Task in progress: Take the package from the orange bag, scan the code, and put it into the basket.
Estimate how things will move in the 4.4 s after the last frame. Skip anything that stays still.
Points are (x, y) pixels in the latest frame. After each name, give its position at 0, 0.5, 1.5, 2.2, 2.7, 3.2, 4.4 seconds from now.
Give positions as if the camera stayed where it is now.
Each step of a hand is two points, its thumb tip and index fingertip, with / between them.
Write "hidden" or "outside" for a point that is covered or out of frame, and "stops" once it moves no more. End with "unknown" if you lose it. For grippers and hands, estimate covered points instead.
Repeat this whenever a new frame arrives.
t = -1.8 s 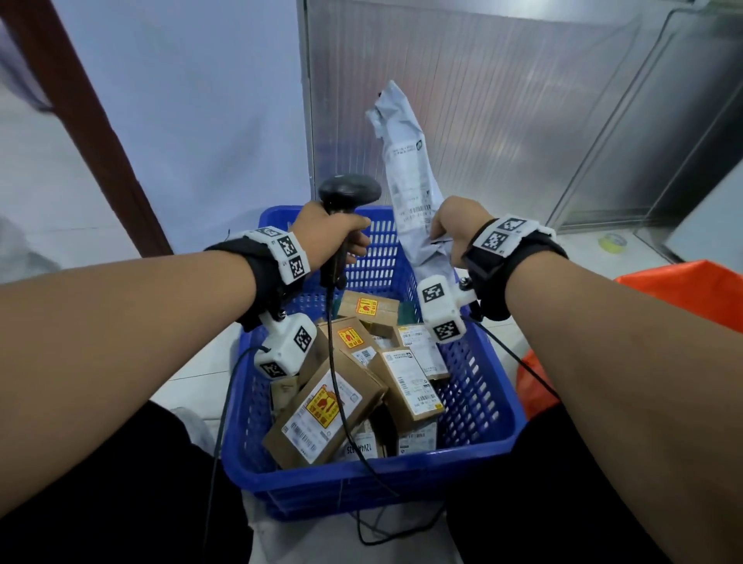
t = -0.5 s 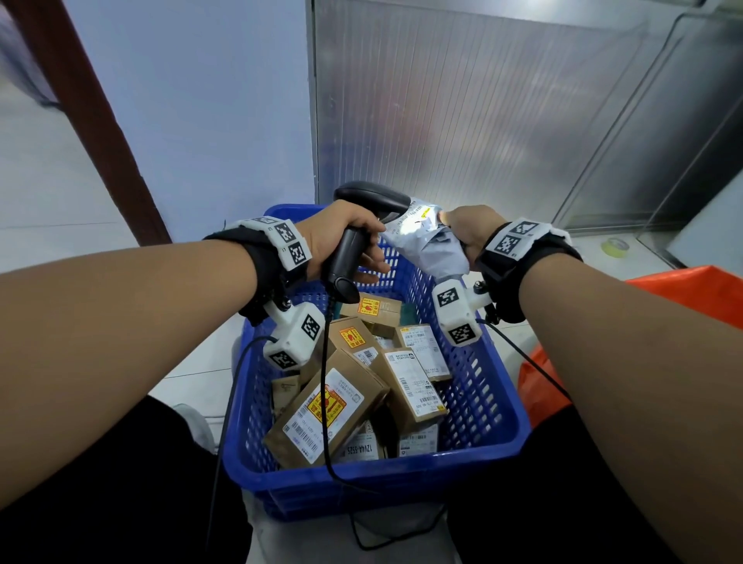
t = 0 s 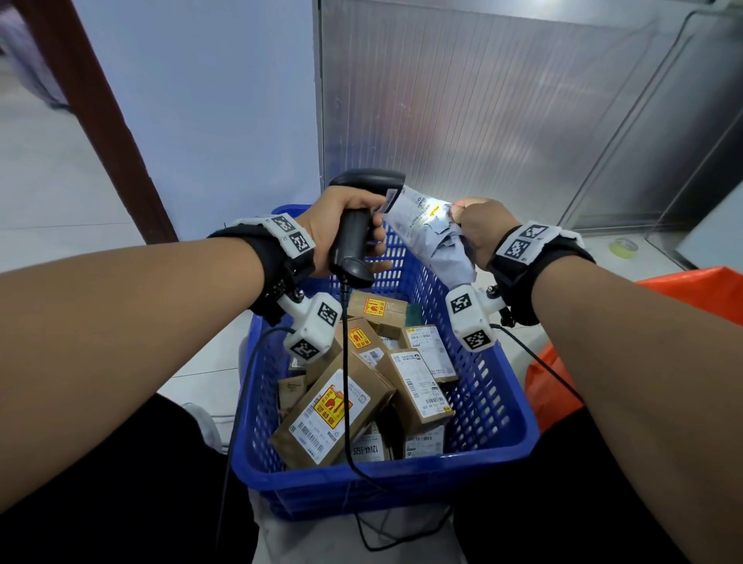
black barcode scanner: (356, 221) (357, 231) (357, 227) (352, 236) (352, 236) (587, 179) (676, 376)
long white plastic mailer: (430, 233) (437, 224) (433, 220) (442, 217) (382, 328) stops
small cardboard box with white label: hidden hidden hidden hidden hidden (715, 483) (640, 438)
left hand: (385, 207)/(380, 224) (385, 218)/(378, 235) (376, 203)/(376, 232) (376, 210)/(375, 239) (378, 215)/(374, 240) (627, 162)/(608, 186) (712, 382)/(686, 390)
right hand: (453, 225)/(457, 220) (468, 208)/(459, 219) (465, 199)/(452, 207) (474, 199)/(460, 207) (426, 213)/(415, 217) (666, 201)/(654, 211) (626, 468)/(672, 465)

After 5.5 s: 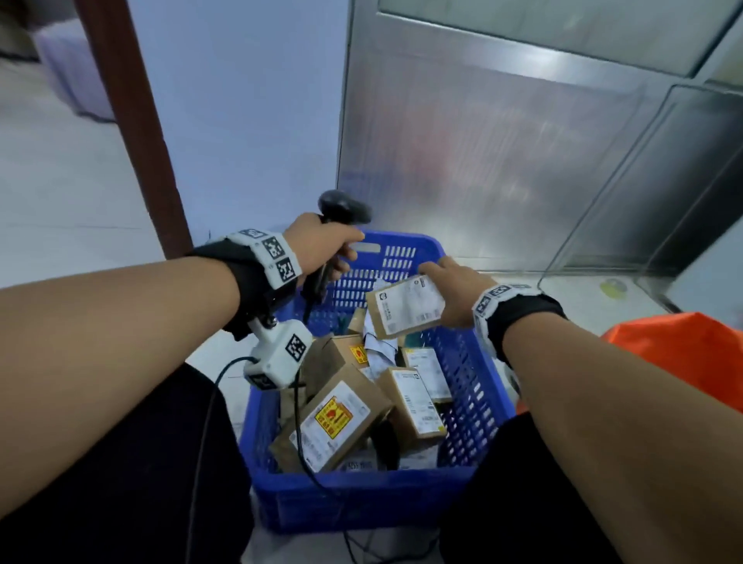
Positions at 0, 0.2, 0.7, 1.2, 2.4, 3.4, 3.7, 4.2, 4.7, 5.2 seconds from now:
black barcode scanner: (331, 242) (365, 260) (408, 290) (403, 287) (401, 287) (399, 282) (398, 282) (532, 229) (736, 415) (643, 475)
small cardboard box with white label: (406, 306) (419, 281) (426, 257) (431, 261) (450, 276) (440, 274) (437, 271) (415, 341) stops
left hand: (358, 238)/(351, 249) (396, 256)/(388, 270) (452, 270)/(436, 301) (445, 273)/(427, 299) (441, 271)/(426, 298) (437, 267)/(423, 294) (437, 266)/(425, 292) (563, 224)/(550, 241) outside (668, 499)/(645, 486)
right hand: (426, 320)/(419, 269) (433, 304)/(445, 253) (447, 296)/(459, 244) (449, 296)/(460, 242) (470, 307)/(485, 264) (459, 303)/(471, 262) (445, 300)/(463, 256) (688, 281)/(697, 288) outside outside

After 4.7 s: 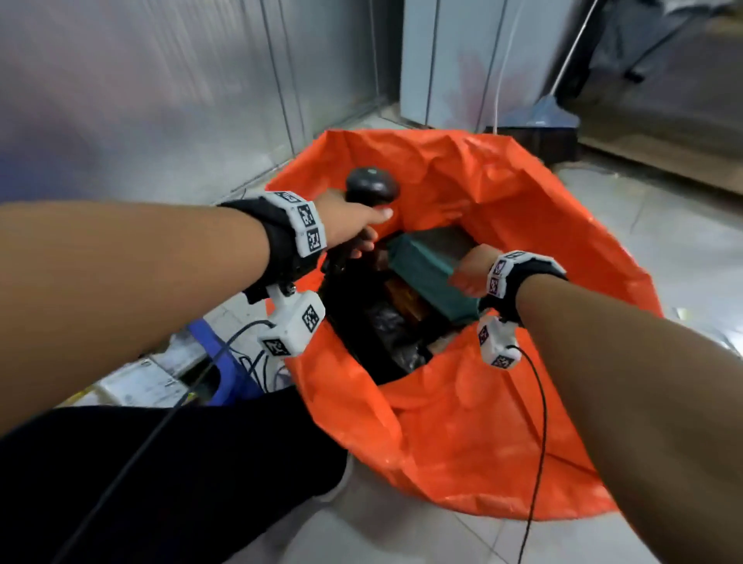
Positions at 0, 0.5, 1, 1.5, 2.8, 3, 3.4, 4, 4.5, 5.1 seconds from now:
black barcode scanner: (359, 212) (384, 291) (375, 268) (363, 303) outside outside outside outside outside outside
flat cardboard box with orange edge: hidden hidden hidden (422, 370) outside (51, 256) (19, 256) (15, 267) (85, 233) (101, 244)
left hand: (388, 215)/(376, 223) (403, 296)/(392, 297) (401, 263)/(389, 274) (388, 301)/(376, 311) outside outside outside outside outside outside
right hand: (442, 285)/(459, 292) (431, 361)/(449, 329) (437, 367)/(443, 335) (421, 382)/(432, 354) outside outside/(59, 214) outside/(5, 197) outside/(20, 218) (78, 232)/(94, 193) (95, 243)/(119, 230)

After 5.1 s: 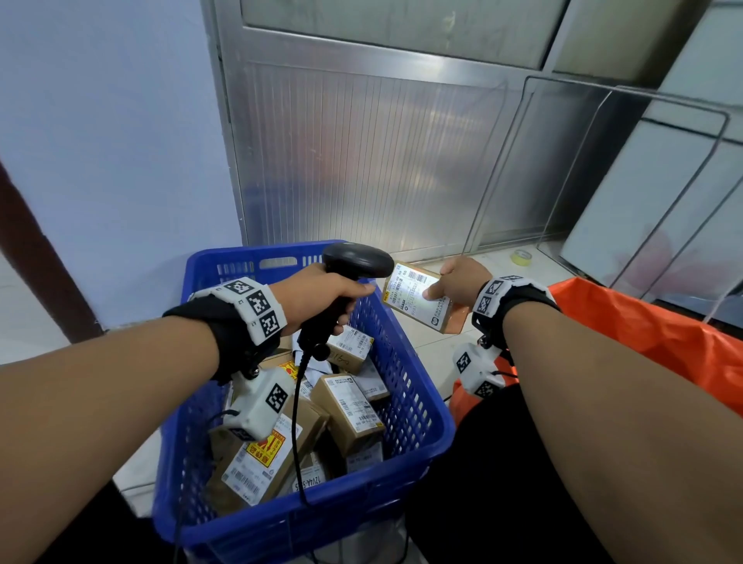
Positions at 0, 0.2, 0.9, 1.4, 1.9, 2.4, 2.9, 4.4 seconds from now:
black barcode scanner: (337, 294) (334, 295) (330, 297) (329, 298) (320, 294) (313, 293) (312, 292) outside
flat cardboard box with orange edge: (423, 298) (421, 297) (418, 300) (434, 303) (433, 306) (392, 286) (381, 284) (474, 402)
left hand: (374, 291)/(362, 300) (371, 293)/(360, 300) (366, 297)/(353, 305) (365, 300)/(355, 306) (358, 297)/(343, 301) (352, 295)/(340, 301) (350, 293)/(338, 298) outside
right hand: (423, 296)/(436, 293) (422, 296)/(434, 291) (419, 298)/(433, 291) (436, 302)/(452, 292) (440, 305)/(460, 301) (401, 283)/(410, 256) (384, 275)/(398, 249) outside

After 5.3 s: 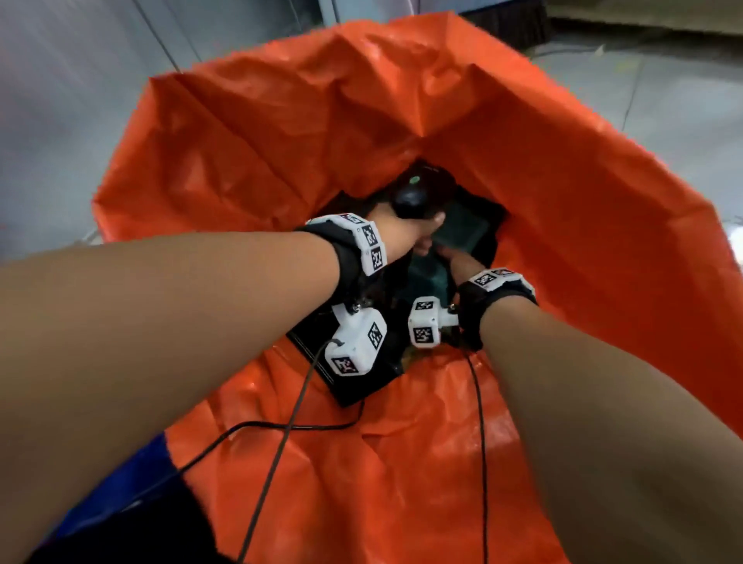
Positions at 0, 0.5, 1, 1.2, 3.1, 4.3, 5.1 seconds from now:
black barcode scanner: (406, 215) (368, 219) (121, 123) outside outside outside outside
large green plastic-wrapped package: (447, 244) (431, 246) (311, 241) (164, 213) outside outside outside
left hand: (440, 219)/(426, 227) (397, 221)/(386, 234) (205, 107)/(158, 126) outside outside outside outside
right hand: (430, 245)/(423, 264) (410, 258)/(403, 271) (392, 185)/(395, 198) (290, 117)/(344, 148) outside outside outside

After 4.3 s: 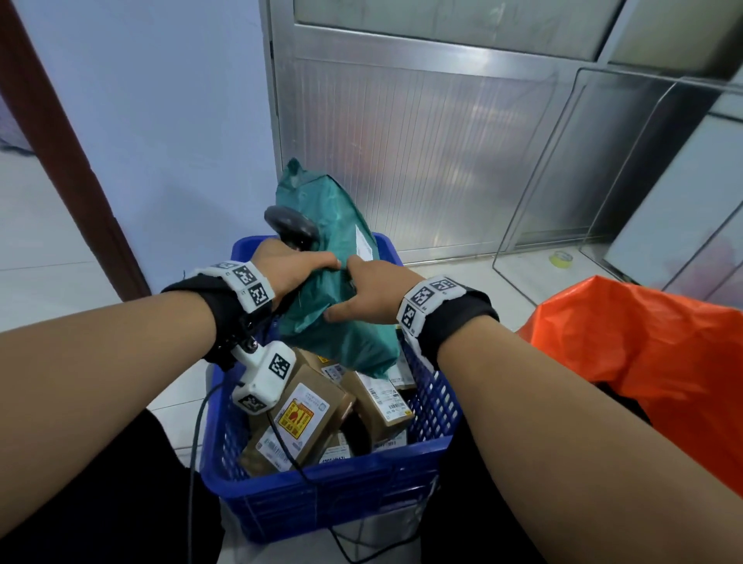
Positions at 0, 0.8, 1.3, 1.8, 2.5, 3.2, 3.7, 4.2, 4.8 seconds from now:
black barcode scanner: (290, 242) (284, 294) (298, 264) (270, 271) (248, 279) (247, 214) (291, 11) outside hidden
large green plastic-wrapped package: (333, 273) (303, 312) (310, 319) (307, 309) (303, 311) (347, 204) (468, 64) outside hidden
left hand: (339, 261)/(323, 258) (316, 304)/(289, 300) (323, 266)/(306, 277) (291, 273)/(268, 277) (273, 286)/(257, 285) (295, 212)/(276, 224) (369, 44)/(340, 53) outside unknown
right hand: (324, 312)/(348, 282) (356, 340)/(358, 331) (406, 288)/(409, 294) (366, 304)/(358, 307) (338, 299)/(336, 318) (399, 210)/(405, 194) (564, 143)/(544, 59) unknown

